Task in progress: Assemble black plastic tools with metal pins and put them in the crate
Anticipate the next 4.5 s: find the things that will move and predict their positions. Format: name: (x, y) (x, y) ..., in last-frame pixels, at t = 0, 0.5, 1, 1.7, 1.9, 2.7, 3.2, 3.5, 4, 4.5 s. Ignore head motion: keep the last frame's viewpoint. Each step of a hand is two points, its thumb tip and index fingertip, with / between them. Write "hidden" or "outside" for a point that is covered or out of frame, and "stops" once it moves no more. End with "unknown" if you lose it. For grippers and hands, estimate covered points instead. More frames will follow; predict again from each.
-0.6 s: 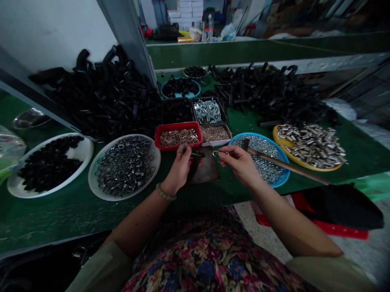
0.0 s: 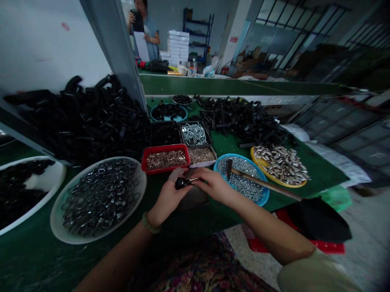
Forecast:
black plastic tool body: (182, 183) (185, 180) (168, 176) (181, 187) (181, 191) (180, 193) (181, 196) (181, 196) (184, 194) (186, 197)
silver metal sleeve: (191, 180) (194, 174) (175, 170) (186, 182) (185, 185) (189, 186) (191, 187) stops
black plastic hooked lever: hidden hidden (216, 130) (210, 203) (214, 207) (189, 190) (178, 183) (178, 183) (185, 181) (187, 180)
left hand: (191, 184)/(187, 170) (195, 179)/(197, 178) (178, 172)/(175, 172) (189, 187)/(191, 183) (190, 192)/(191, 190) (182, 197)/(189, 190) (171, 156)/(174, 156) (173, 154)/(176, 153) (180, 184)/(183, 173) (185, 189)/(187, 186)
right hand: (192, 182)/(189, 180) (197, 151)/(195, 149) (213, 127)/(216, 125) (192, 174)/(197, 185) (193, 175)/(196, 189) (177, 158)/(179, 157) (189, 164)/(186, 165) (197, 180)/(198, 182) (197, 185)/(195, 185) (239, 178)/(240, 169)

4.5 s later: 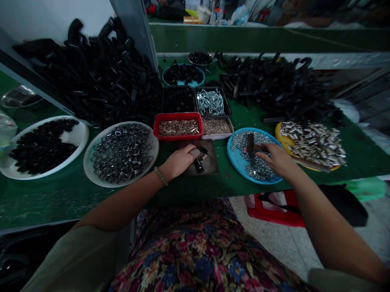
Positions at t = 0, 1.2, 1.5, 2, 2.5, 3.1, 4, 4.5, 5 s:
wooden-handled hammer: (277, 152) (260, 159) (270, 159) (273, 162) (275, 166) (275, 166) (271, 165) (230, 149) (236, 157)
silver metal sleeve: (204, 157) (204, 157) (209, 144) (199, 148) hidden hidden (200, 149) stops
black plastic hooked lever: (199, 150) (195, 150) (204, 161) (204, 163) stops
left hand: (197, 157)/(198, 155) (190, 165)/(198, 156) (197, 155)/(202, 155) (213, 122)/(213, 124) (215, 117)/(215, 119) (197, 152)/(196, 154) (197, 163)/(199, 157) (196, 164)/(199, 156) (192, 137)/(193, 131)
right hand: (257, 153)/(260, 145) (256, 163)/(256, 153) (247, 143)/(247, 138) (222, 123)/(222, 121) (207, 144)/(206, 144) (204, 147)/(202, 148) (267, 165)/(269, 160) (226, 157)/(223, 144) (225, 164)/(223, 149)

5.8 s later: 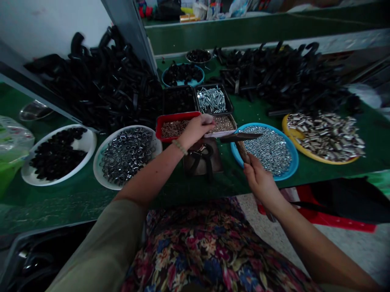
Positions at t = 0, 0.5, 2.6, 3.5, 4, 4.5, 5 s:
wooden-handled hammer: (247, 160) (242, 163) (276, 164) stops
black plastic tool body: (194, 161) (197, 158) (195, 160) (203, 167) (190, 161) (69, 196) (71, 202)
silver metal sleeve: (202, 148) hidden (202, 148) (200, 148) (183, 153) (78, 180) (79, 181)
black plastic hooked lever: (208, 163) (209, 164) (210, 162) (217, 167) (200, 163) (86, 197) (88, 196)
left hand: (212, 127)/(213, 128) (203, 153)/(204, 153) (73, 125)/(72, 135) (189, 161)/(191, 155) (191, 170)/(191, 159) (75, 201)/(86, 203) (179, 108)/(180, 109)
right hand: (245, 165)/(243, 153) (240, 168)/(237, 157) (205, 166)/(212, 166) (217, 160)/(209, 167) (196, 174)/(192, 162) (209, 102)/(210, 101) (213, 107)/(215, 106)

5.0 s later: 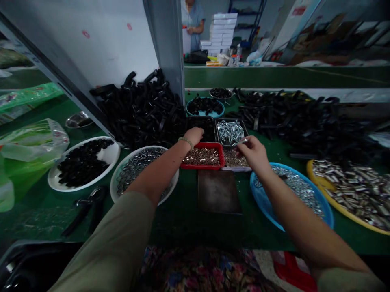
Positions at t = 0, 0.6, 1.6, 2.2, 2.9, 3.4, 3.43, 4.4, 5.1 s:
silver metal bolt: (243, 141) (227, 176) (213, 191) (212, 198) (327, 233) (291, 217) (288, 213) (243, 198) (242, 188)
small black plastic knob: hidden (216, 174) (204, 200) (219, 209) (345, 239) (303, 231) (299, 230) (255, 209) (252, 199)
left hand: (201, 137)/(202, 138) (224, 183)/(226, 172) (206, 205)/(212, 199) (174, 174)/(174, 173) (281, 195)/(284, 193) (281, 202)/(284, 198) (280, 202)/(281, 197) (245, 193)/(246, 174) (168, 130)/(164, 122)
right hand: (238, 144)/(239, 143) (225, 179)/(225, 177) (211, 207)/(213, 187) (220, 213)/(215, 208) (343, 242)/(341, 230) (302, 233)/(294, 221) (299, 232)/(291, 220) (256, 212)/(252, 204) (254, 201)/(249, 192)

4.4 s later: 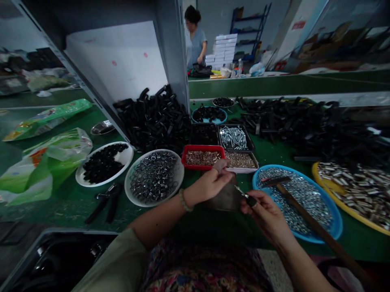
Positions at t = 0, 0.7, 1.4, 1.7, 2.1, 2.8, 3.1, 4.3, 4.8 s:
silver metal bolt: (240, 191) (240, 184) (228, 199) hidden hidden hidden hidden hidden hidden
small black plastic knob: (251, 201) (249, 194) (234, 210) (240, 218) (237, 212) (223, 204) (223, 206) hidden hidden
black plastic tool body: hidden hidden (217, 191) (225, 205) (223, 200) (212, 194) (212, 196) (220, 191) (221, 190)
left hand: (237, 182)/(241, 169) (175, 136)/(171, 128) (229, 195)/(225, 184) (237, 224)/(235, 194) (234, 211)/(229, 187) (220, 205)/(221, 188) (226, 214)/(224, 187) (221, 199)/(219, 177) (220, 199)/(219, 177)
right hand: (252, 203)/(249, 197) (250, 194)/(247, 188) (239, 213)/(229, 204) (242, 219)/(238, 203) (239, 214)/(235, 203) (225, 206)/(225, 196) (223, 208)/(228, 198) (227, 182)/(228, 183) (235, 186)/(233, 179)

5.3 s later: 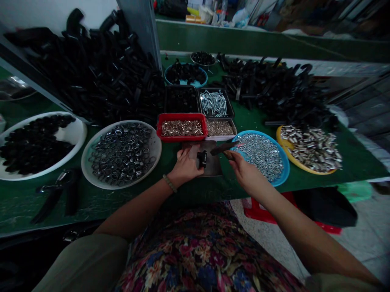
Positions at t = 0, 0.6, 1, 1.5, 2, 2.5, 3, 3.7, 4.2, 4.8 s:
wooden-handled hammer: (236, 164) (271, 168) (284, 169) (284, 169) (284, 169) (284, 169) (284, 169) (284, 169) (284, 169) hidden
black plastic tool body: (201, 159) (204, 151) (200, 144) (210, 155) (212, 163) (216, 154) (199, 150) (205, 156) (213, 160) (201, 164)
silver metal sleeve: hidden hidden hidden (263, 143) (224, 162) (224, 153) (208, 147) (212, 151) (220, 156) hidden
black plastic hooked lever: hidden hidden hidden hidden hidden hidden hidden (242, 179) (236, 189) hidden
left hand: (202, 168)/(200, 147) (205, 154)/(207, 148) (213, 140)/(199, 129) (219, 163)/(211, 141) (217, 168)/(216, 142) (231, 162)/(230, 158) (206, 151)/(205, 148) (216, 157)/(216, 156) (223, 161)/(220, 158) (201, 171)/(209, 164)
right hand: (232, 163)/(227, 153) (262, 157)/(262, 150) (287, 140)/(286, 139) (261, 143)/(260, 138) (225, 160)/(225, 158) (229, 156)/(222, 153) (290, 90)/(286, 91) (226, 142)/(226, 157) (227, 145)/(222, 158) (196, 128)/(197, 130)

